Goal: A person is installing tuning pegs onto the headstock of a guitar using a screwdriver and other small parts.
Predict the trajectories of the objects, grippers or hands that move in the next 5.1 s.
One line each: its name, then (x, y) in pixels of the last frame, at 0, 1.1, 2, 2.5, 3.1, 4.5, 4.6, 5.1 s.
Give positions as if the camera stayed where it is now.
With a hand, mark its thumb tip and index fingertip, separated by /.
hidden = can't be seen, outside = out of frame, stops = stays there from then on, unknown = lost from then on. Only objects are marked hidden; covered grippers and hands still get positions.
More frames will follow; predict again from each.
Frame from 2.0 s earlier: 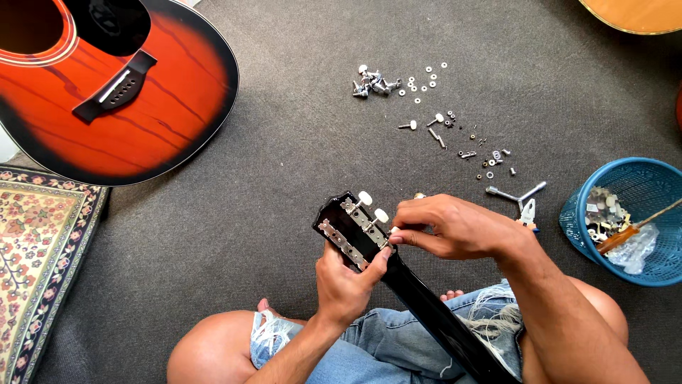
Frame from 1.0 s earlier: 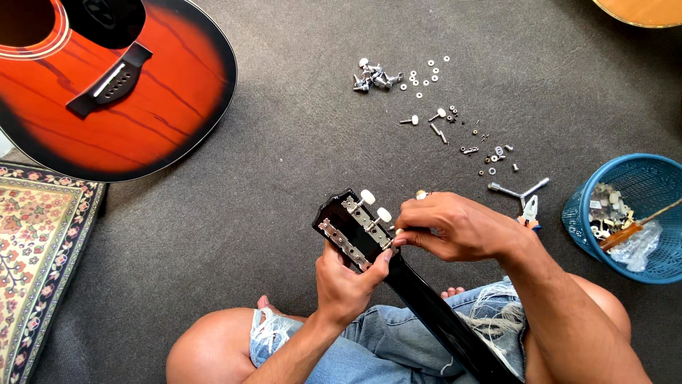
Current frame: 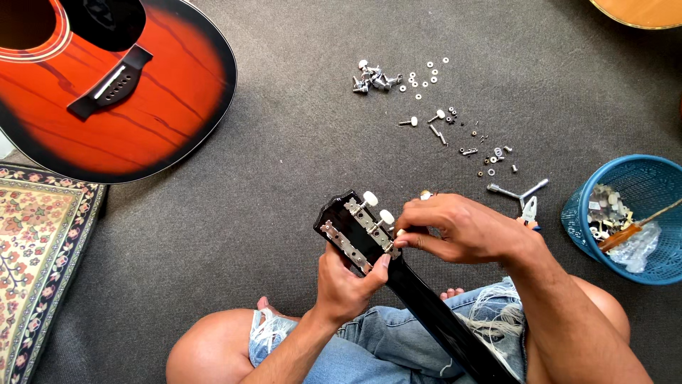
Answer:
black guitar (neck and headstock): (399, 274) (376, 263) (386, 264) stops
tuning peg with cream knob: (397, 236) (378, 226) (382, 228) (381, 230) (380, 230) (384, 229) (384, 228) (378, 228)
left hand: (388, 259)/(373, 237) (366, 235)/(344, 216) (371, 239)/(356, 216) (366, 242)/(354, 216) (374, 245)/(361, 219) (371, 245)/(357, 228) (369, 247)/(354, 223) (365, 241)/(359, 216)
right hand: (399, 245)/(403, 242) (377, 235)/(377, 220) (382, 238)/(383, 225) (378, 239)/(381, 232) (374, 239)/(382, 232) (391, 218)/(394, 222) (401, 197)/(400, 207) (479, 140)/(482, 140)

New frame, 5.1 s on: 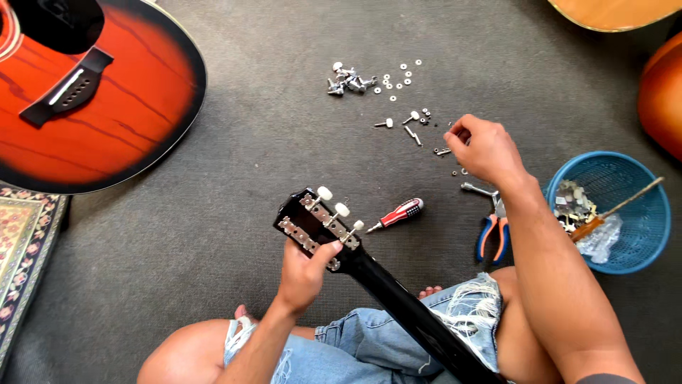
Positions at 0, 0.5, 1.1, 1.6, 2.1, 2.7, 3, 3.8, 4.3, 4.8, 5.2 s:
right hand: (452, 139)/(454, 138) (475, 133)/(473, 132) (454, 140)/(447, 136) (443, 146)/(441, 142) (433, 151)/(436, 148) (384, 152)/(384, 147) (384, 155)/(384, 149) (434, 154)/(431, 150) (423, 137)/(420, 122) (396, 130)/(394, 121) (389, 157)/(384, 148)

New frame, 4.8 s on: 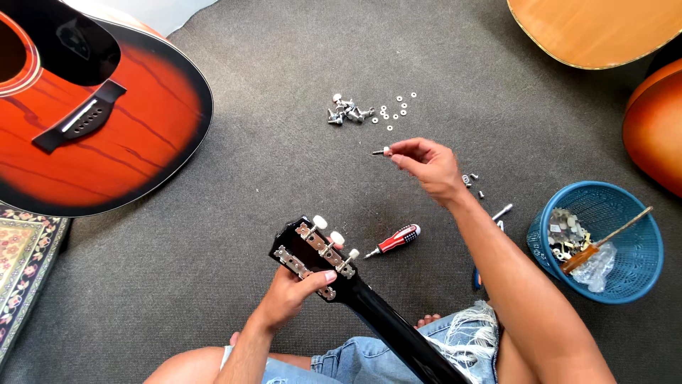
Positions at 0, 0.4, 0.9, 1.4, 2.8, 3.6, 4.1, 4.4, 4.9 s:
metal tuner post: (414, 167) (414, 167) (414, 167) (414, 167) (414, 167) (414, 167) (410, 166) (374, 173) (361, 209)
right hand: (393, 159)/(391, 150) (386, 185)/(382, 177) (423, 171)/(421, 167) (414, 166)/(418, 143) (357, 261)/(356, 266) (430, 164)/(432, 162) (415, 171)/(418, 170) (377, 178)/(372, 170) (362, 210)/(358, 204)

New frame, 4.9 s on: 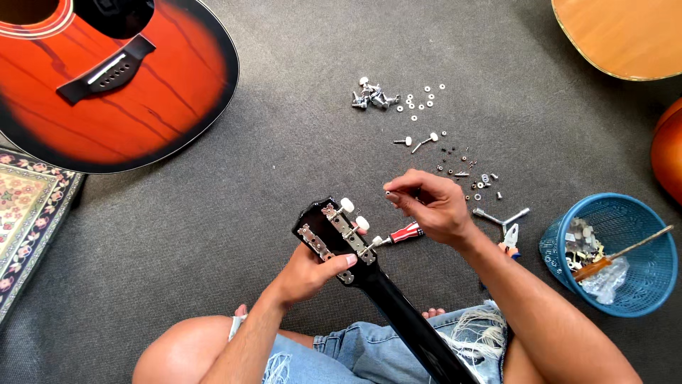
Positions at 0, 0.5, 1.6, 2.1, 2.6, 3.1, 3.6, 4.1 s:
small metal tuner gear: hidden hidden hidden hidden (397, 208) (395, 241) (391, 248) (374, 262)
right hand: (389, 195)/(386, 189) (379, 239)/(379, 240) (366, 242)/(364, 248) (367, 246)/(362, 245) (402, 215)/(398, 200) (399, 242)/(396, 232) (396, 254)/(396, 250) (383, 262)/(374, 267)

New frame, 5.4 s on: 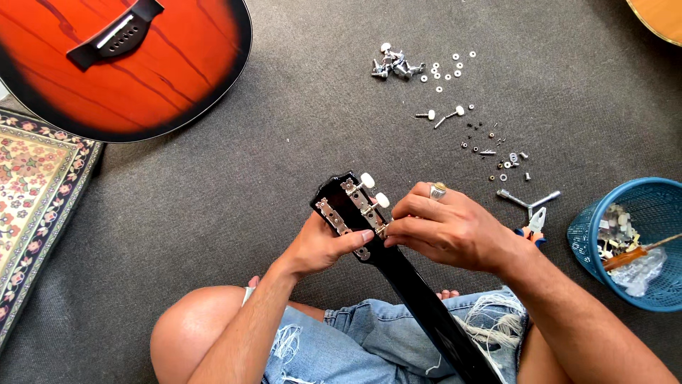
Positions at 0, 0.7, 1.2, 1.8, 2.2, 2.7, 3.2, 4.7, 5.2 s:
small metal tuner gear: (386, 241) (383, 237) (384, 237) (385, 238) (386, 240) (384, 237) (383, 236) (382, 238) (397, 223)
right hand: (388, 233)/(388, 234) (391, 237)/(392, 240) (393, 241)/(394, 243) (393, 239)/(393, 240) (387, 243)/(390, 239) (394, 240)/(398, 242) (391, 243)/(400, 242) (392, 246)/(399, 247) (405, 227)/(404, 219)

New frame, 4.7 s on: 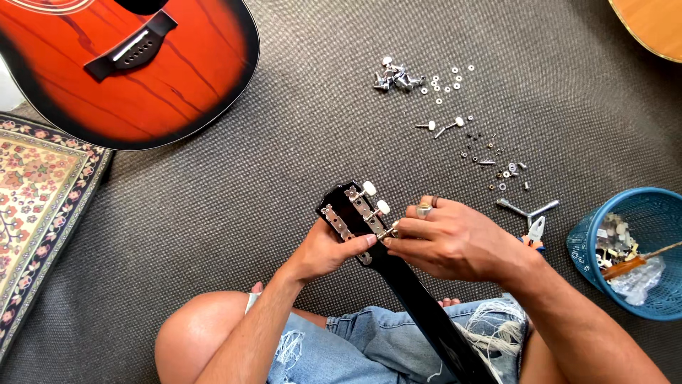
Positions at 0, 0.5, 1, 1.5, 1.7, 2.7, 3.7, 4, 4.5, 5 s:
small metal tuner gear: (385, 242) (399, 229) hidden hidden hidden hidden hidden hidden hidden hidden
left hand: (377, 241)/(370, 203) (376, 241)/(373, 207) (381, 242)/(376, 207) (379, 235)/(376, 200) (383, 233)/(376, 203) (384, 225)/(382, 211) (385, 227)/(384, 204) (383, 227)/(380, 205) stops
right hand: (394, 251)/(401, 251) (406, 232)/(406, 225) (386, 243)/(392, 223) (383, 239)/(388, 247) (383, 233)/(382, 247) (390, 228)/(387, 240) (449, 167)/(444, 170) (497, 154)/(492, 146) (471, 164)/(466, 153) (465, 156)/(464, 153)

